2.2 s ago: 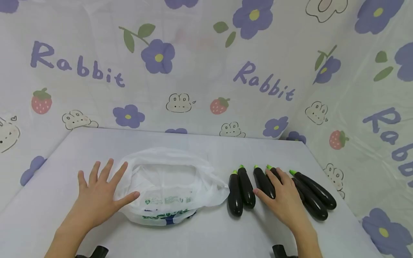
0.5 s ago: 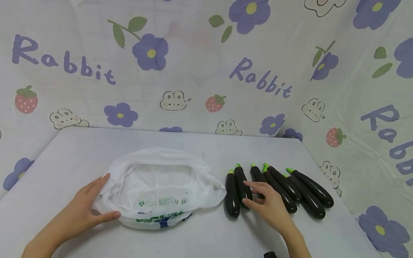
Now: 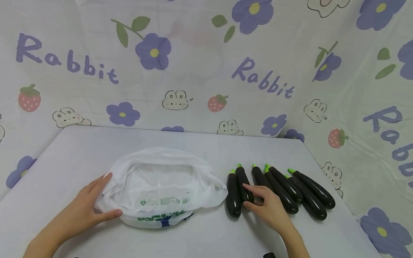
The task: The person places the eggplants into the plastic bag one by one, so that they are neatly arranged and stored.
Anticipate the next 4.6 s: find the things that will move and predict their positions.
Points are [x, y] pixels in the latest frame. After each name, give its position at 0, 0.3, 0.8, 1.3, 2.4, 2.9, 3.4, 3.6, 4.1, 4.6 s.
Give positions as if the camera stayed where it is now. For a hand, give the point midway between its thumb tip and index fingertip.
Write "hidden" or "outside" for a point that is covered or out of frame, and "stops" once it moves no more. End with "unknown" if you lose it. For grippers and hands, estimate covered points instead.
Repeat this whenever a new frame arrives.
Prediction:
dark purple eggplant with green stem: [244, 186] [244, 186] [244, 185] [244, 186] [251, 177] [250, 176] [248, 175] [245, 175] [236, 176] [207, 187]
right hand: [243, 188] [244, 187] [244, 187] [246, 187] [252, 179] [251, 178] [249, 178] [248, 178] [239, 180] [213, 190]

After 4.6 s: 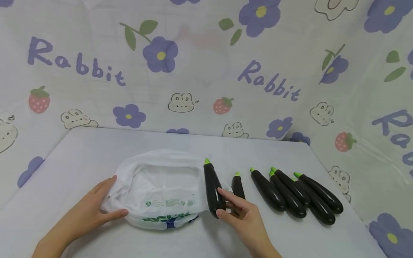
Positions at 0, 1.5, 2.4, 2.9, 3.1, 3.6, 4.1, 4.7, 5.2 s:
dark purple eggplant with green stem: [214, 189] [134, 191] stops
right hand: [219, 193] [149, 189] [147, 186] [145, 186] [145, 186] [144, 187] [145, 186] [169, 183] [241, 177]

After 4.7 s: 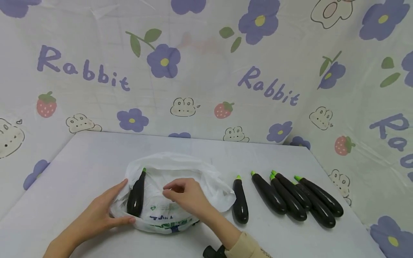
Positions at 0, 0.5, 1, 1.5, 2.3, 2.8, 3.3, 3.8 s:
right hand: [171, 185] [242, 180] [245, 189] [243, 190] [241, 195] [240, 196] stops

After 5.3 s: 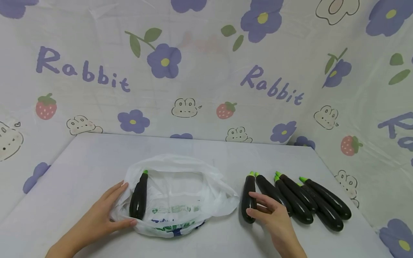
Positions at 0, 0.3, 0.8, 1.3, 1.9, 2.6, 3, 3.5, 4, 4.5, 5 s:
dark purple eggplant with green stem: [249, 199] [250, 196] [249, 195] [249, 193] [249, 192] [244, 192] [238, 194] [232, 196] [219, 204] [188, 206] [161, 202]
right hand: [248, 194] [249, 192] [249, 191] [249, 191] [248, 191] [245, 192] [240, 196] [235, 199] [225, 204] [196, 204] [167, 199]

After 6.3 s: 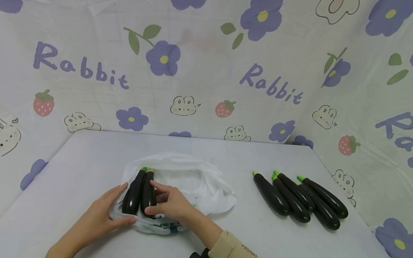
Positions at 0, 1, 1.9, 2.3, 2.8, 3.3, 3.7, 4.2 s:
right hand: [157, 189] [156, 188] [157, 188] [156, 188] [157, 188] [157, 189] [163, 189] [193, 181]

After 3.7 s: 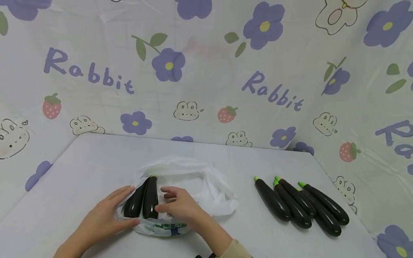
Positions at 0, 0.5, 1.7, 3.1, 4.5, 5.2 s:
right hand: [166, 192] [196, 184] [283, 190] [269, 196] [265, 197] [265, 197]

